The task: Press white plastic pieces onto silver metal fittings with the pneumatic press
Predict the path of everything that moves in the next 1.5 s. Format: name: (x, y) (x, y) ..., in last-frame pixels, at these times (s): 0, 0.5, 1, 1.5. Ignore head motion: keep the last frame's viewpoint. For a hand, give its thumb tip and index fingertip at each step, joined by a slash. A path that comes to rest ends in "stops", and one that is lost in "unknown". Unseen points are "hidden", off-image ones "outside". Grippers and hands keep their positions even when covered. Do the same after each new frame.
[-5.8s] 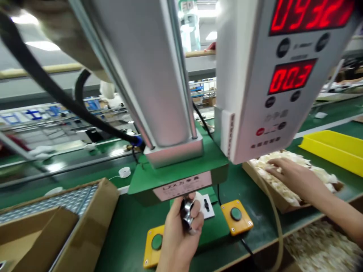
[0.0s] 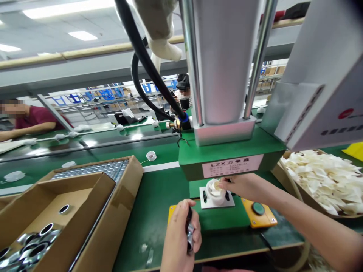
bunch of silver metal fittings: (189, 230) (183, 232) (178, 233) (190, 236)
white plastic finned piece: (217, 187) (216, 193) (216, 193) (235, 189)
left hand: (187, 203)/(195, 206) (185, 209)/(188, 209) (182, 229)/(182, 219) (190, 204)/(197, 210)
right hand: (221, 184)/(225, 190) (229, 189)/(231, 192) (284, 232)/(256, 212) (223, 190)/(223, 187)

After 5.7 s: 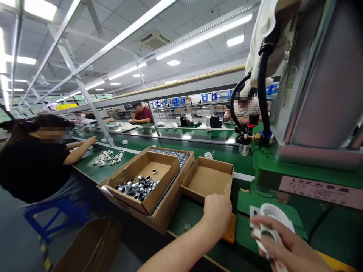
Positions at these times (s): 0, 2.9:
small shallow cardboard tray: (208, 181) (229, 179)
left hand: (234, 206)/(230, 209) (233, 219)/(225, 215)
right hand: (254, 222)/(245, 212) outside

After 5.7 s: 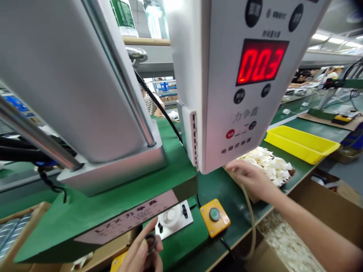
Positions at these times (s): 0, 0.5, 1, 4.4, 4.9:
bunch of silver metal fittings: hidden (165, 232) outside (148, 260) (150, 258)
right hand: (233, 175)/(226, 172) (243, 158)/(250, 166) (196, 209)/(186, 209) unknown

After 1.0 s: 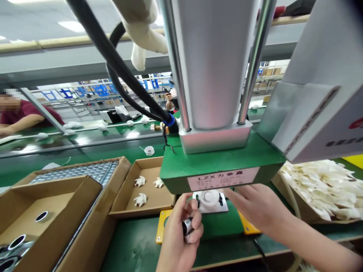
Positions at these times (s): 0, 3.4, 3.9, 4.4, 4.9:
bunch of silver metal fittings: (187, 226) (193, 218) (193, 218) (185, 221) (183, 220)
white plastic finned piece: hidden hidden (223, 194) (208, 197) (205, 197)
left hand: (187, 196)/(192, 197) (193, 208)/(199, 211) (202, 212)/(205, 217) (192, 216)/(193, 213) (192, 215)/(192, 214)

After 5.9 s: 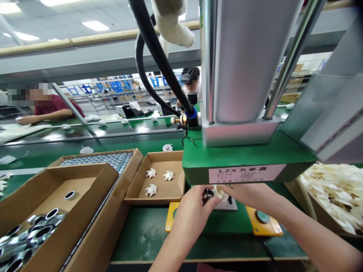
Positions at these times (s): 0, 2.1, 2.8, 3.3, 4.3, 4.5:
bunch of silver metal fittings: (206, 196) hidden (173, 233) (178, 235) (209, 196) hidden
white plastic finned piece: (220, 193) (219, 201) (216, 202) (171, 186) hidden hidden
left hand: (216, 198)/(213, 190) (181, 222)/(182, 216) (180, 226)/(186, 233) (177, 232)/(186, 219) (209, 177)/(217, 194) unknown

